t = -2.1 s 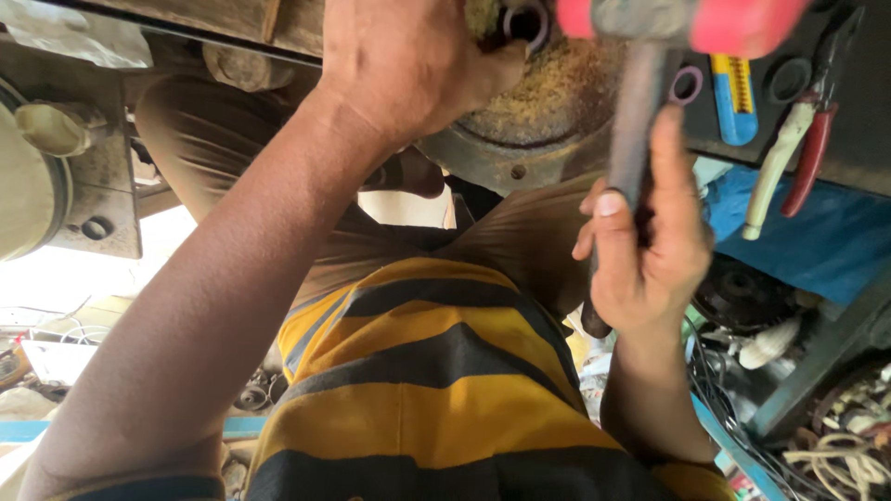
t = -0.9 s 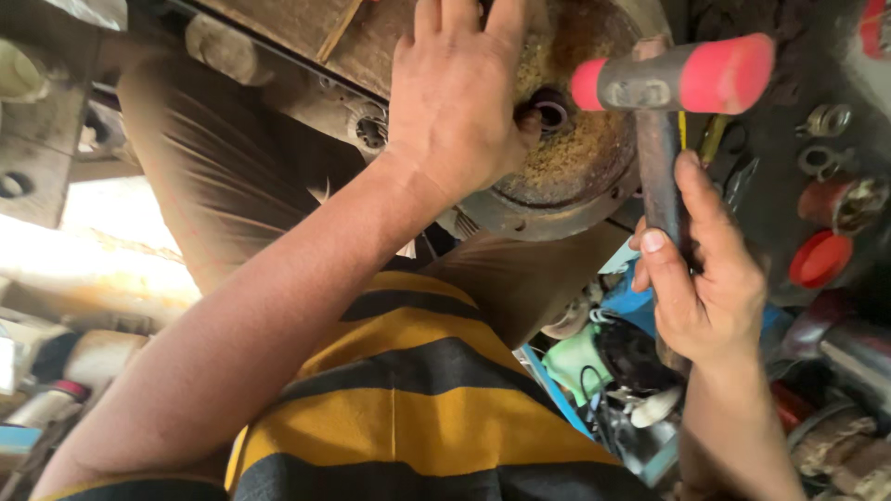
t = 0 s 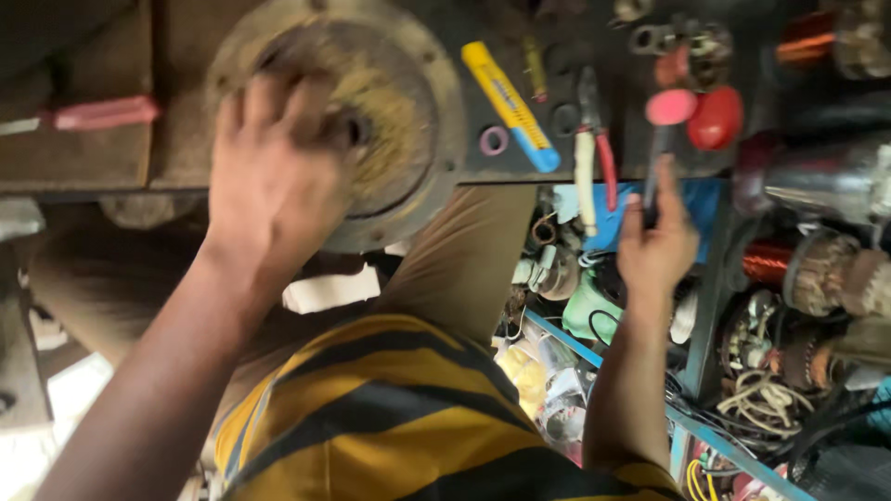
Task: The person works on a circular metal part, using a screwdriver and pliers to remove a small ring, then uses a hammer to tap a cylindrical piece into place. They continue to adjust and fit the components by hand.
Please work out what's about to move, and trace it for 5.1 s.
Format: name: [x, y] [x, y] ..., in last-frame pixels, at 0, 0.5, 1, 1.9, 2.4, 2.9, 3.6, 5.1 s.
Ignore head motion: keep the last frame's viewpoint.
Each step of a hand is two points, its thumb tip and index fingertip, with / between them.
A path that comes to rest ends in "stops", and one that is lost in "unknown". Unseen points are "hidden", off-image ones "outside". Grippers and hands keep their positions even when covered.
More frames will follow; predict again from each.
red-tipped mallet: [660, 156] [650, 128] [645, 136] stops
black rubber seal ring: [354, 132] hidden hidden [210, 43] [219, 62] [228, 80] [244, 104] [272, 99]
pink ceramic ring: [493, 141] [493, 141] [493, 141] [493, 141] [493, 141] [493, 141] [493, 141] [349, 134]
small brown metal bushing: hidden [641, 43] [643, 32] [346, 115] [338, 127] [361, 126] [599, 51] [599, 51]
left hand: [336, 157]/[327, 145] [336, 156]/[326, 127] [317, 123]/[308, 110] [219, 75]/[231, 72] [213, 70]/[237, 94] [226, 109]/[235, 112] [244, 110]/[242, 127] [288, 121]/[276, 124]
right hand: [637, 197]/[670, 166] [624, 152]/[644, 130] [626, 52]/[635, 13] [386, 134]/[370, 114] [374, 141]/[346, 109] [381, 145]/[372, 107] [554, 116]/[562, 97] [362, 153]/[345, 120]

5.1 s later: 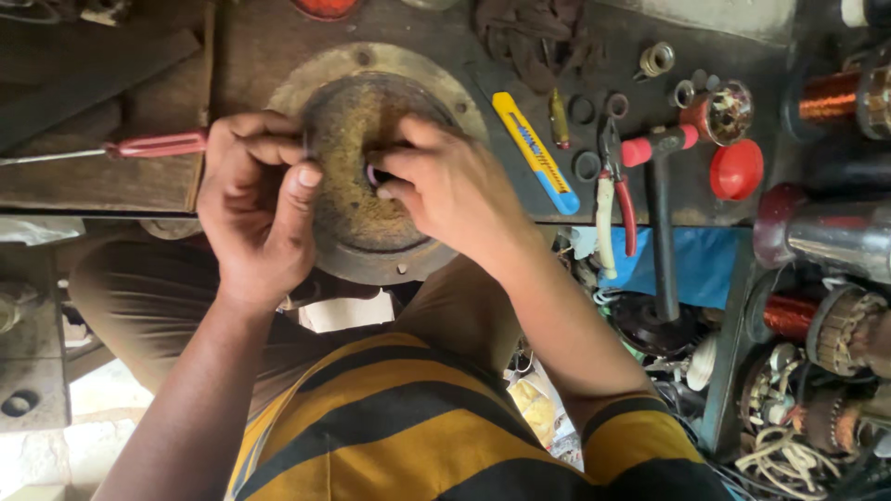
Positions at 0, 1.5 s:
black rubber seal ring: [308, 145] [314, 126]
pink ceramic ring: [374, 174] [393, 168]
right hand: [385, 193]/[372, 162] [405, 170]/[402, 154]

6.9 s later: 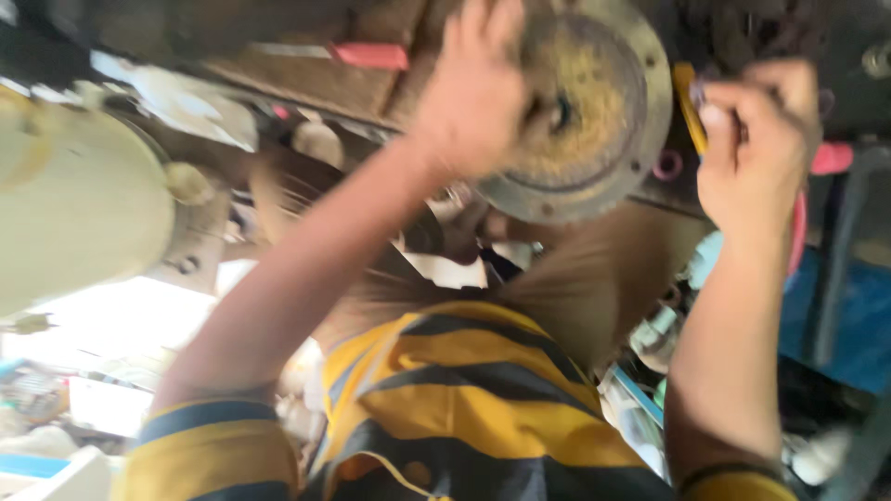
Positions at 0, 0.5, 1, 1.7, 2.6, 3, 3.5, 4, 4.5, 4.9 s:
small yellow tester screwdriver: hidden hidden hidden [731, 94] hidden hidden hidden hidden [523, 107] [602, 120]
black rubber seal ring: [557, 111] hidden hidden [541, 110] [546, 110] [532, 124] hidden hidden hidden [486, 96]
thin greyish-purple ring: [699, 93] hidden hidden [656, 116] stops
left hand: [545, 120]/[534, 90] [567, 107]/[564, 76] [555, 113]/[545, 73] [526, 128]/[534, 114] [524, 133]/[547, 111] [524, 128]/[549, 64] [501, 136]/[524, 108] [485, 100]/[500, 80] [513, 60]/[511, 44] [499, 64]/[485, 53]

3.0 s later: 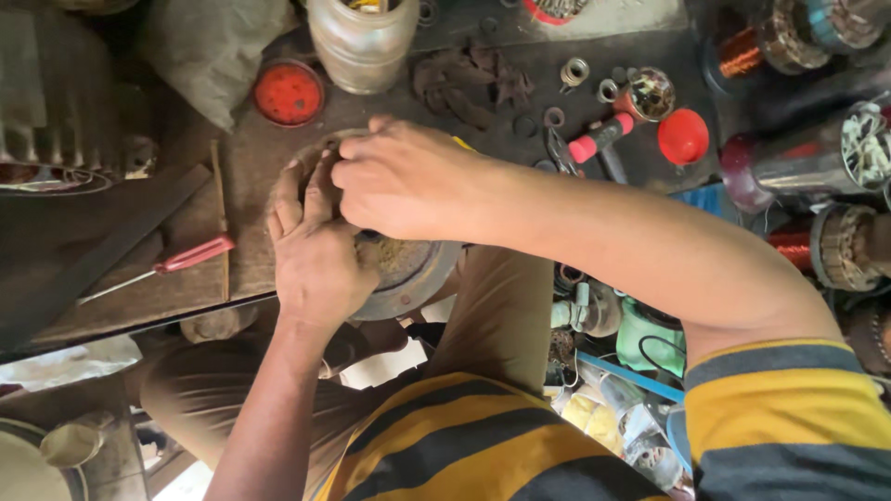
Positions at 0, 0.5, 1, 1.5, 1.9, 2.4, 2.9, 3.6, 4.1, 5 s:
small yellow tester screwdriver: hidden hidden hidden [354, 223] [410, 214] [514, 187] [489, 134] [494, 149] stops
black rubber seal ring: [368, 237] hidden hidden hidden [325, 225] hidden hidden [371, 220] [394, 224] [382, 221]
left hand: [363, 243]/[354, 189] [351, 254]/[357, 224] [326, 228]/[329, 208] [331, 188]/[323, 178] [321, 197]/[304, 196] [318, 228]/[310, 246] [339, 227]/[335, 226] [377, 243]/[368, 231] [382, 250]/[374, 232] [385, 240]/[370, 225]
right hand: [372, 217]/[383, 213] [404, 260]/[407, 246] [392, 261]/[376, 232] [394, 249]/[375, 230] [435, 235]/[435, 222] [515, 196]/[524, 187] [493, 140]/[500, 134] [391, 236]/[377, 214] [406, 217]/[397, 202] [394, 212]/[384, 205]

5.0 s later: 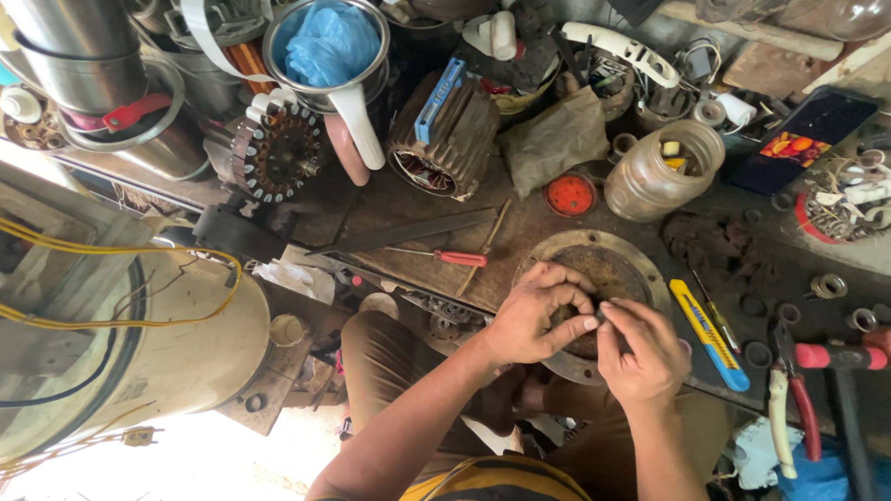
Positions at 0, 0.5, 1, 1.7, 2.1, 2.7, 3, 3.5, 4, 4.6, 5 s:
black rubber seal ring: [599, 315] [602, 318] [601, 330] [575, 333] [567, 319] [562, 319] [605, 332] [612, 354] [630, 381] [641, 394] [646, 392]
grey rubber ring: [753, 305] [753, 305] [753, 305] [753, 305] [753, 329] [702, 346] [632, 348] [620, 355] [627, 378] [640, 391] [643, 389]
left hand: [593, 329]/[586, 312] [588, 337]/[587, 321] [585, 343]/[585, 327] [576, 345]/[564, 327] [570, 336]/[567, 319] [580, 327]/[575, 308] [579, 328]/[599, 324] [602, 372]/[604, 325] [608, 387]/[632, 349] [613, 401]/[642, 367] [618, 400]/[645, 365]
right hand: [610, 314]/[610, 304] [607, 320]/[615, 309] [600, 326]/[606, 312] [582, 336]/[591, 319] [740, 330]/[753, 317] [717, 376]/[723, 335] [625, 366]/[647, 346] [610, 370]/[637, 341] [609, 407]/[646, 359] [612, 412]/[660, 371] [617, 418]/[664, 369]

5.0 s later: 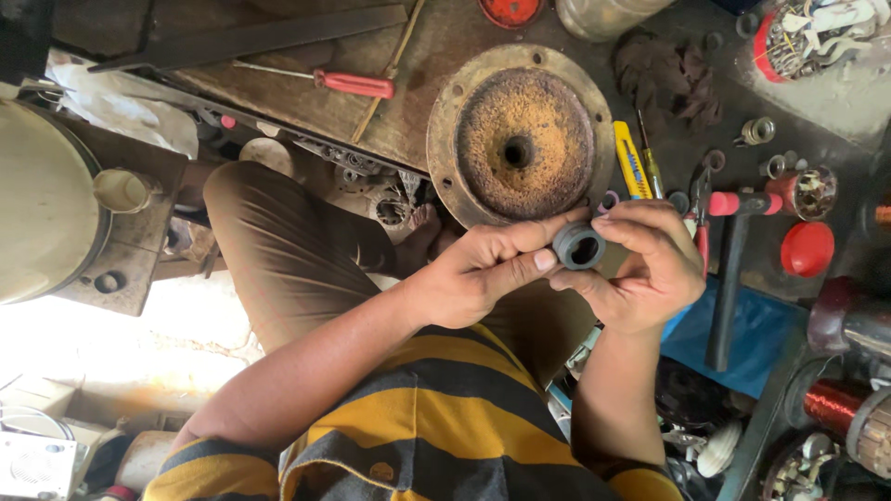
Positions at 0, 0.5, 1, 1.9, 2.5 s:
black rubber seal ring: [581, 249] [569, 255] [529, 270] [519, 267] [521, 217]
grey rubber ring: [579, 246] [568, 253] [532, 266] [522, 260] [538, 229]
left hand: [550, 259]/[582, 218] [548, 278]/[577, 219] [510, 281]/[541, 238] [500, 280]/[523, 226] [515, 239]/[524, 201]
right hand: [545, 277]/[604, 222] [553, 263]/[593, 229] [531, 295]/[579, 245] [523, 279]/[566, 253] [532, 251]/[557, 235]

